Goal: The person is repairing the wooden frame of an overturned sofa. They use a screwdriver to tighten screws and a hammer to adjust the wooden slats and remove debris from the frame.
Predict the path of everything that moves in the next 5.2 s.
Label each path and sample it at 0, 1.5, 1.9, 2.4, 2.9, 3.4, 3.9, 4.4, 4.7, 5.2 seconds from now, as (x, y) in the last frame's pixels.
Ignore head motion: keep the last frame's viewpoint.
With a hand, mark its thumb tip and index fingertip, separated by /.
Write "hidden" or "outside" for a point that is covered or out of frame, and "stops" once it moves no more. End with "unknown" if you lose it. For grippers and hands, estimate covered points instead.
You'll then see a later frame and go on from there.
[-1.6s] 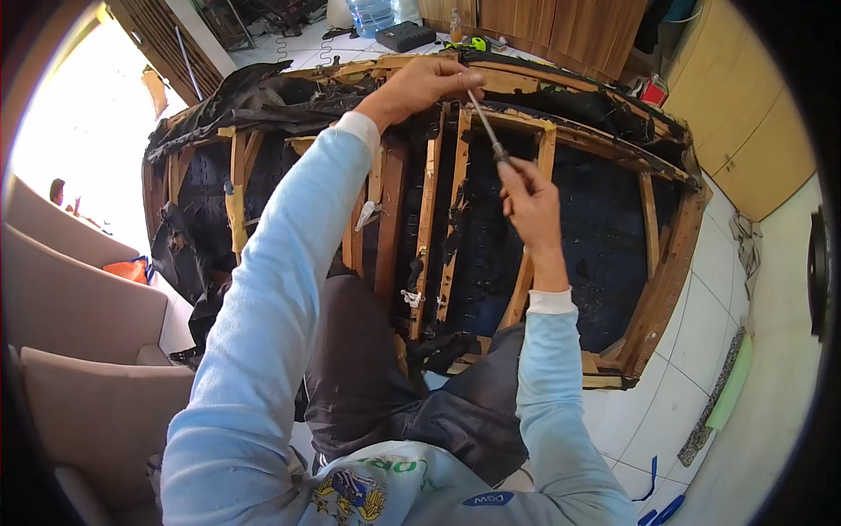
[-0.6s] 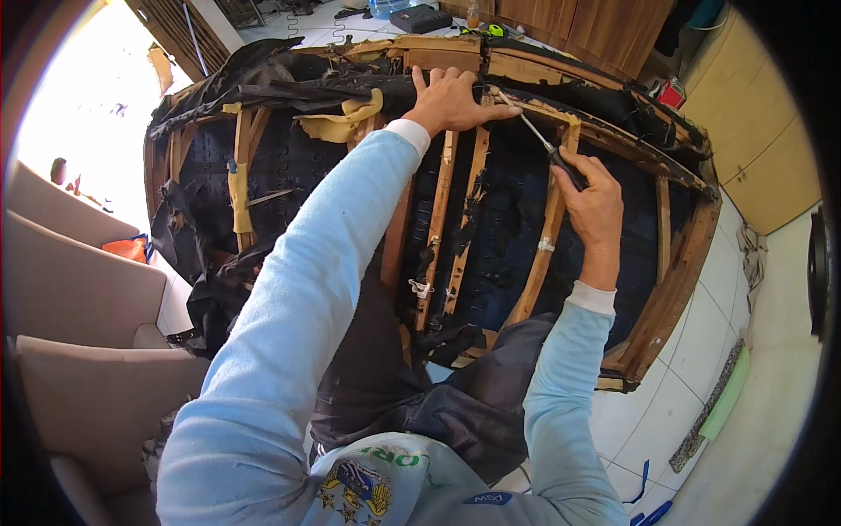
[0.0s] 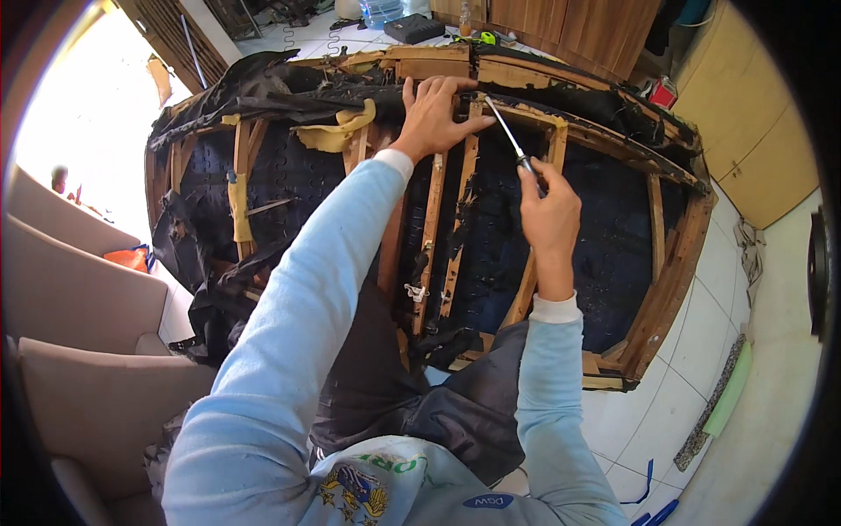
black-handled flathead screwdriver: (518, 151) (498, 148) (549, 147) (567, 151) (566, 155) (565, 153) (570, 152) (572, 152) (566, 153) (530, 130)
left hand: (493, 123)/(471, 87) (500, 90)/(486, 97) (498, 83)/(465, 82) (512, 106)/(505, 94) (498, 93)/(490, 92) (476, 85)/(462, 78) (476, 74)/(463, 74) (479, 83)/(466, 79) (483, 79)/(472, 74) (490, 72)/(470, 74)
right hand: (527, 167)/(534, 161) (513, 153)/(482, 165) (554, 161)/(532, 168) (566, 164)/(548, 173) (564, 165)/(548, 175) (565, 164)/(545, 177) (565, 165)/(549, 176) (566, 168)/(550, 179) (558, 166)/(545, 177) (541, 166)/(547, 140)

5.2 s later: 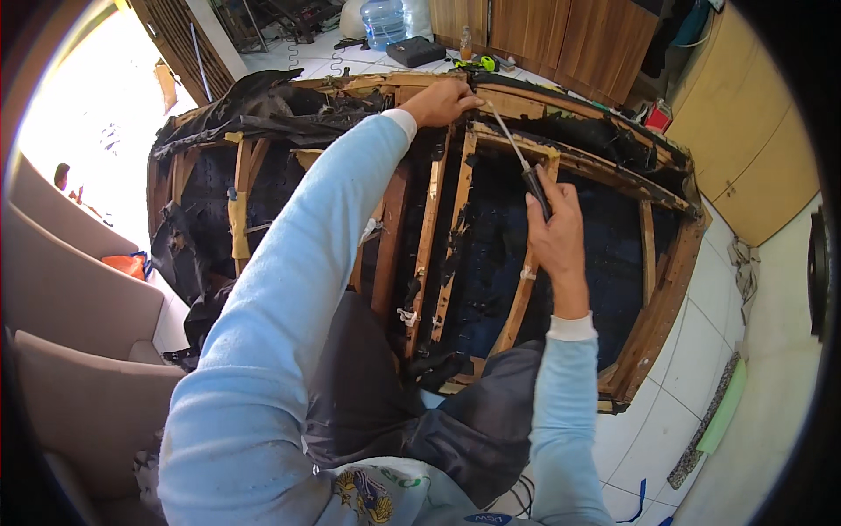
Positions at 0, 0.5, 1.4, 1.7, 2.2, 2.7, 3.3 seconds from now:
black-handled flathead screwdriver: (522, 160) (526, 111) (496, 151) (530, 180) (541, 323) (579, 323) (580, 322)
left hand: (484, 102)/(465, 103) (495, 103)/(482, 104) (497, 92)/(486, 92) (487, 95)/(480, 91) (514, 94)/(501, 99) (561, 263)/(560, 277) (509, 174)/(508, 123)
right hand: (532, 196)/(538, 170) (550, 108)/(546, 98) (501, 179)/(504, 168) (543, 205)/(549, 193) (540, 357)/(549, 345) (566, 353)/(577, 342) (568, 350)/(578, 341)

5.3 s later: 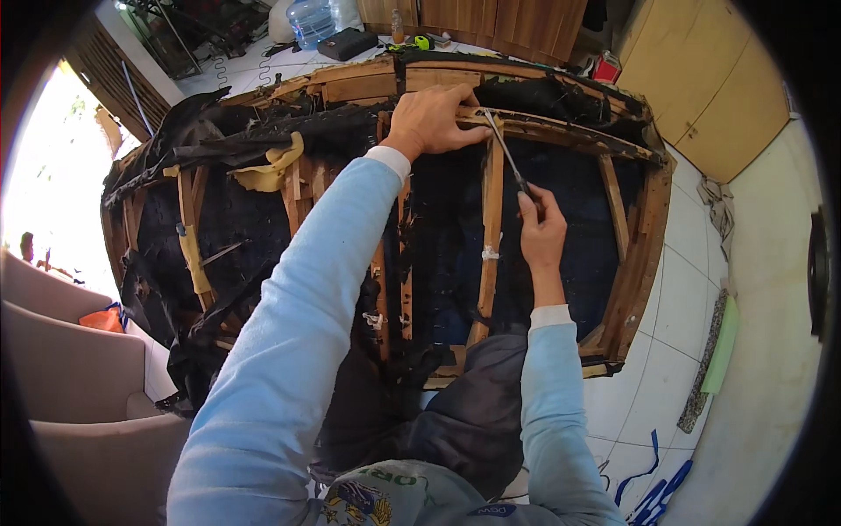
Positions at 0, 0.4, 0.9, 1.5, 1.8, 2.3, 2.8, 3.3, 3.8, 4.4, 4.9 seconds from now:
black-handled flathead screwdriver: (515, 172) (511, 174) (512, 172) (483, 185) (486, 197) (478, 176) (459, 176) (456, 173) (457, 171) (466, 178) (472, 175)
left hand: (490, 132)/(466, 103) (495, 131)/(466, 106) (493, 128)/(468, 102) (488, 107)/(490, 114) (441, 74)/(430, 52) (439, 102)/(432, 98) (461, 120)/(436, 103) stops
right hand: (521, 194)/(523, 186) (524, 182)/(505, 202) (521, 187)/(508, 207) (503, 196)/(470, 221) (492, 212)/(475, 224) (481, 198)/(481, 196) (455, 192)/(462, 184) (458, 188)/(446, 184) (463, 179)/(438, 190) (469, 188)/(453, 197) (476, 182)/(459, 191)

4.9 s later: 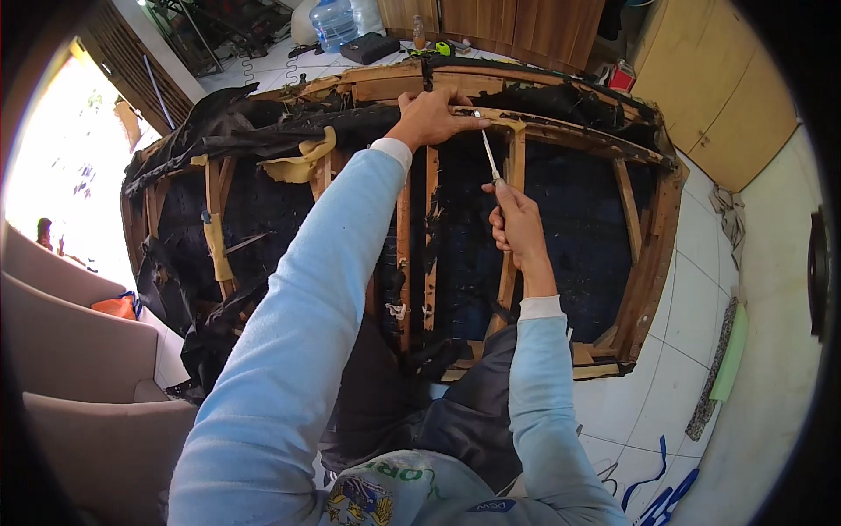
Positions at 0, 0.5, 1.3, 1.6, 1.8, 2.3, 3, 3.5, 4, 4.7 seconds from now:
black-handled flathead screwdriver: (495, 175) (489, 174) (493, 165) (535, 172) (536, 194) (651, 283) hidden hidden hidden hidden
orange-handled hammer: (573, 432) (573, 432) (573, 432) (573, 432) (573, 432) (573, 432) (563, 432) (556, 189) (485, 142) (489, 150)
left hand: (489, 127)/(462, 109) (487, 125)/(463, 107) (484, 117)/(466, 109) (483, 111)/(464, 108) (475, 110)/(456, 107) (454, 96)/(441, 101) (489, 109)/(465, 107) (477, 143)/(470, 86) (471, 142)/(459, 71) (469, 138)/(463, 76)
right hand: (499, 181)/(483, 190) (489, 179)/(480, 186) (480, 190)/(502, 171) (517, 198)/(530, 184) (519, 217)/(530, 204) (623, 296)/(634, 298) (540, 425)/(544, 427) (567, 218)/(579, 187) (497, 166)/(498, 132) (496, 175)/(502, 142)

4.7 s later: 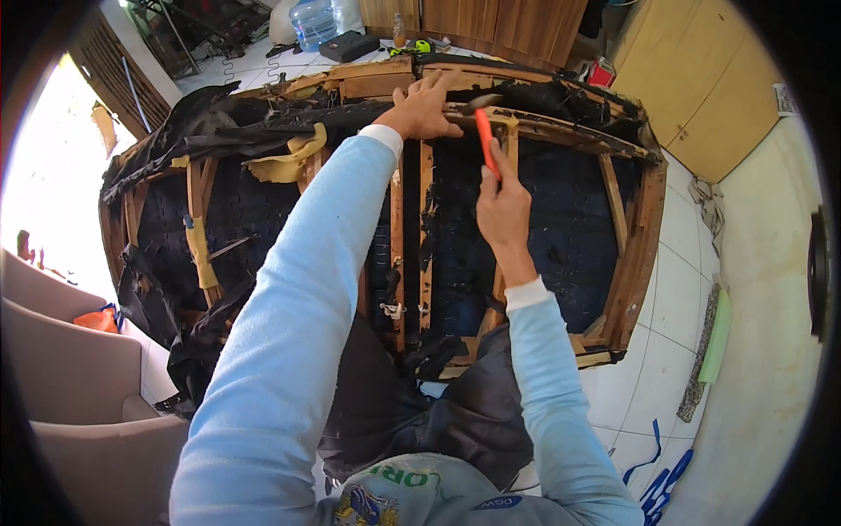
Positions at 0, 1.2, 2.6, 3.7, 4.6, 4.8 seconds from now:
orange-handled hammer: (488, 146) (510, 148) (450, 139) (492, 145) (475, 185) (476, 188)
left hand: (461, 134)/(455, 72) (445, 136)/(430, 89) (420, 135)/(400, 81) (427, 134)/(427, 91) (448, 188)/(439, 152) (443, 184)/(435, 159)
right hand: (491, 171)/(497, 138) (508, 165)/(511, 133) (458, 168)/(453, 131) (496, 162)/(501, 131) (478, 208)/(486, 174) (478, 210)/(488, 176)

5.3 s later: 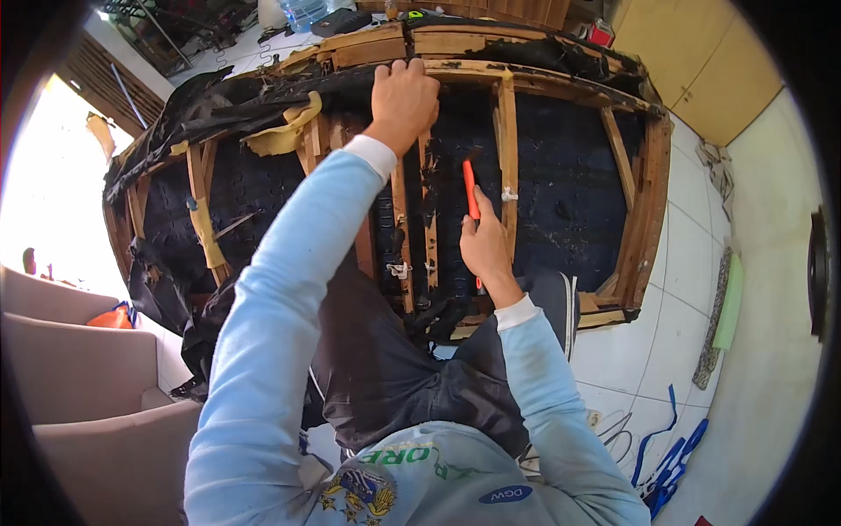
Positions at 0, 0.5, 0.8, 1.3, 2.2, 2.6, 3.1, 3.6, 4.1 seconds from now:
orange-handled hammer: (472, 200) (466, 194) (456, 202) (457, 211) (457, 210) (456, 209) (459, 208) (462, 218) (471, 233)
left hand: (433, 104)/(426, 94) (428, 102)/(417, 88) (425, 103)/(409, 92) (421, 103)/(408, 86) (406, 73)/(388, 70) (422, 112)/(401, 83) (414, 103)/(399, 98) (412, 168)/(410, 125) (431, 112)/(407, 78)
right hand: (469, 215)/(479, 185) (467, 209)/(477, 180) (458, 218)/(466, 192) (459, 224)/(468, 202) (458, 224)/(468, 202) (457, 224)/(467, 202) (460, 223)/(470, 200) (454, 223)/(470, 194) (552, 379)/(561, 383)

